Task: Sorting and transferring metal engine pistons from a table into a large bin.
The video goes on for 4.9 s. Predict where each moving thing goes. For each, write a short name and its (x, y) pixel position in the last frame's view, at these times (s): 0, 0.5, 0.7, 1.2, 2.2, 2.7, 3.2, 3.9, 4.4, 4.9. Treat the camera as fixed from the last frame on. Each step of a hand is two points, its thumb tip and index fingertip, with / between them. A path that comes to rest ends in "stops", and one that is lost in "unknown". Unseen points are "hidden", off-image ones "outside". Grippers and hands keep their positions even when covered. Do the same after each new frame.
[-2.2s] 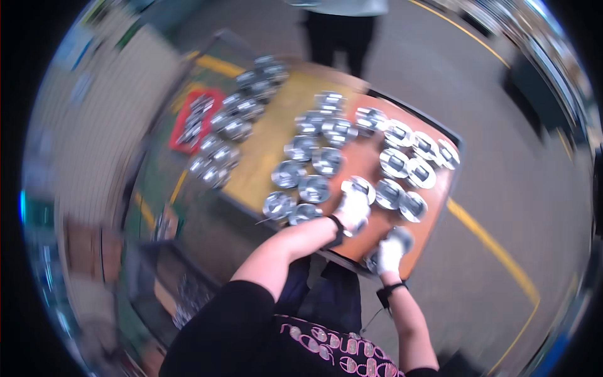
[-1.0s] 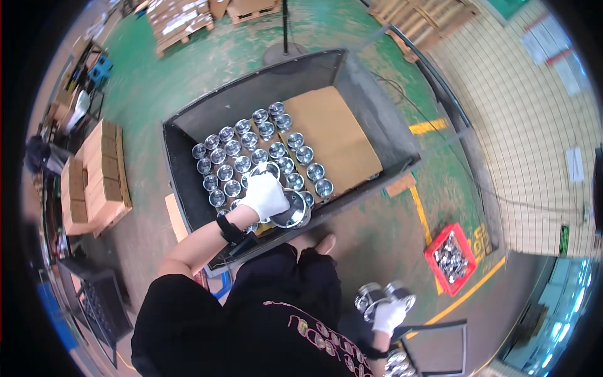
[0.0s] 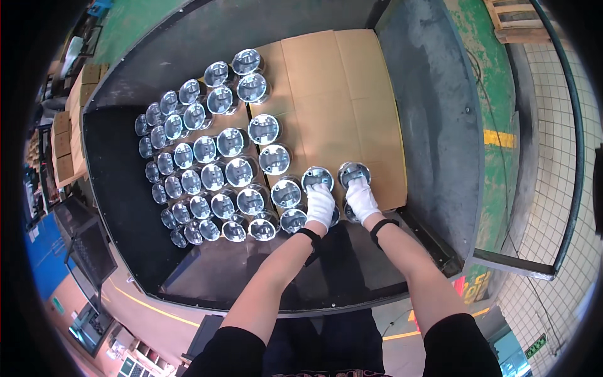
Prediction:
pair of shiny metal pistons: hidden hidden hidden hidden outside outside (210, 374) stops
left hand: (323, 198)/(320, 187) (285, 259)/(287, 250) (250, 304)/(252, 295) (275, 376)/(282, 374) outside outside (234, 376)/(239, 375) (229, 374)/(234, 373) stops
right hand: (350, 188)/(350, 184) (395, 193)/(393, 182) (446, 315)/(453, 303) (242, 373)/(245, 369) (226, 376)/(230, 376) (227, 376)/(228, 374) (213, 367)/(214, 367) stops

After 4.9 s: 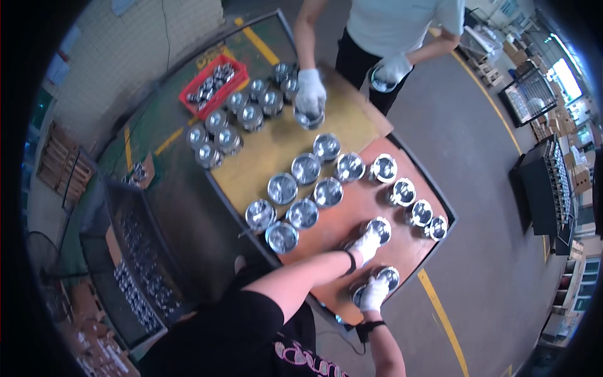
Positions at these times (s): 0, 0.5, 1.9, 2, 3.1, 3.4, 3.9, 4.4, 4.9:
pair of shiny metal pistons: (368, 240) (369, 242) (255, 301) (185, 279) (113, 283) (111, 259) (118, 248) (118, 248) hidden
pair of shiny metal pistons: (376, 287) (376, 287) (367, 298) (320, 296) (97, 224) (119, 231) (127, 231) (114, 237) hidden
left hand: (369, 245)/(375, 234) (372, 242)/(375, 235) (243, 295)/(239, 291) (187, 282)/(185, 283) (113, 281)/(117, 287) (111, 255)/(113, 258) (119, 248)/(120, 249) (124, 248)/(123, 248) (117, 256)/(119, 253)
right hand: (372, 275)/(378, 272) (371, 277)/(376, 273) (356, 268)/(358, 264) (327, 266)/(330, 261) (95, 225)/(95, 228) (119, 234)/(120, 234) (127, 235)/(129, 236) (116, 240)/(117, 241) (112, 214)/(114, 211)

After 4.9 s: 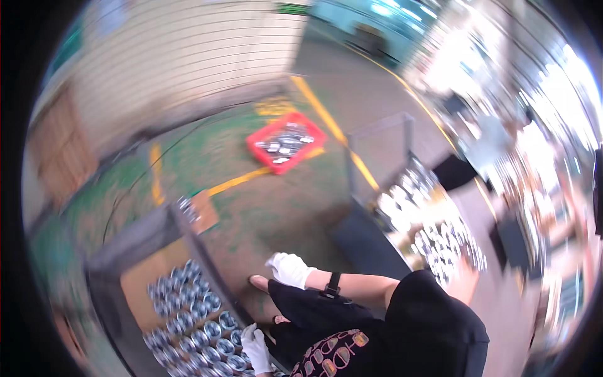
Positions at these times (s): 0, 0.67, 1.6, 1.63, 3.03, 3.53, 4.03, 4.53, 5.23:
pair of shiny metal pistons: hidden (469, 243) (469, 243) (469, 243) (462, 250) (473, 295) (351, 347) outside (177, 339)
pair of shiny metal pistons: hidden (489, 260) (479, 268) (478, 267) (469, 273) (469, 276) (436, 274) (365, 263) (180, 248)
left hand: (257, 332)/(255, 327) (417, 301)/(413, 301) (464, 273)/(463, 271) (464, 269)/(464, 265) (461, 253)/(461, 249) (465, 298)/(461, 298) (333, 341)/(321, 348) outside (205, 338)/(206, 343)
right hand: (273, 273)/(272, 269) (461, 293)/(460, 290) (474, 272)/(473, 274) (473, 272)/(473, 274) (465, 267)/(464, 266) (465, 269)/(464, 268) (439, 281)/(438, 278) (368, 255)/(362, 253) (177, 253)/(177, 252)

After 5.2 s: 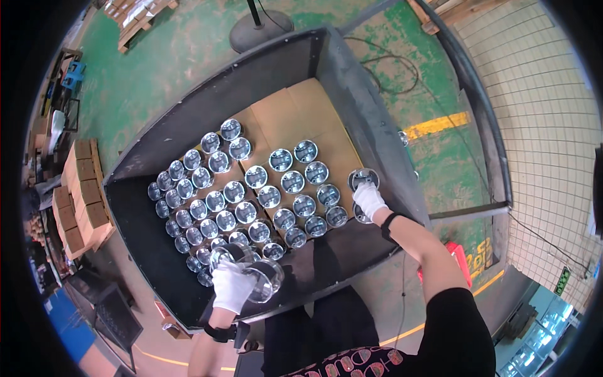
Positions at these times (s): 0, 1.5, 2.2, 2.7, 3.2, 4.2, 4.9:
pair of shiny metal pistons: (246, 272) (346, 149) stops
left hand: (252, 274)/(245, 270) (307, 249)/(307, 247) (307, 363)/(314, 358) outside outside outside outside
right hand: (359, 195)/(360, 192) (379, 280)/(376, 271) outside outside outside outside outside

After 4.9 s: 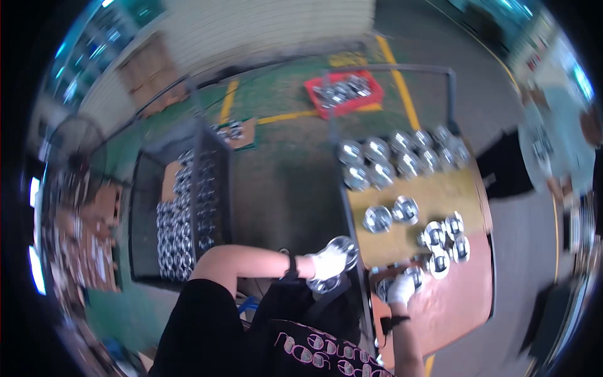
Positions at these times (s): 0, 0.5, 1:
pair of shiny metal pistons: (333, 265) (177, 249) (159, 232)
pair of shiny metal pistons: (399, 284) (293, 213) (201, 142)
left hand: (338, 265)/(349, 257) (185, 247)/(184, 251) (163, 231)/(164, 235)
right hand: (405, 272)/(405, 268) (361, 250)/(365, 249) (200, 143)/(199, 141)

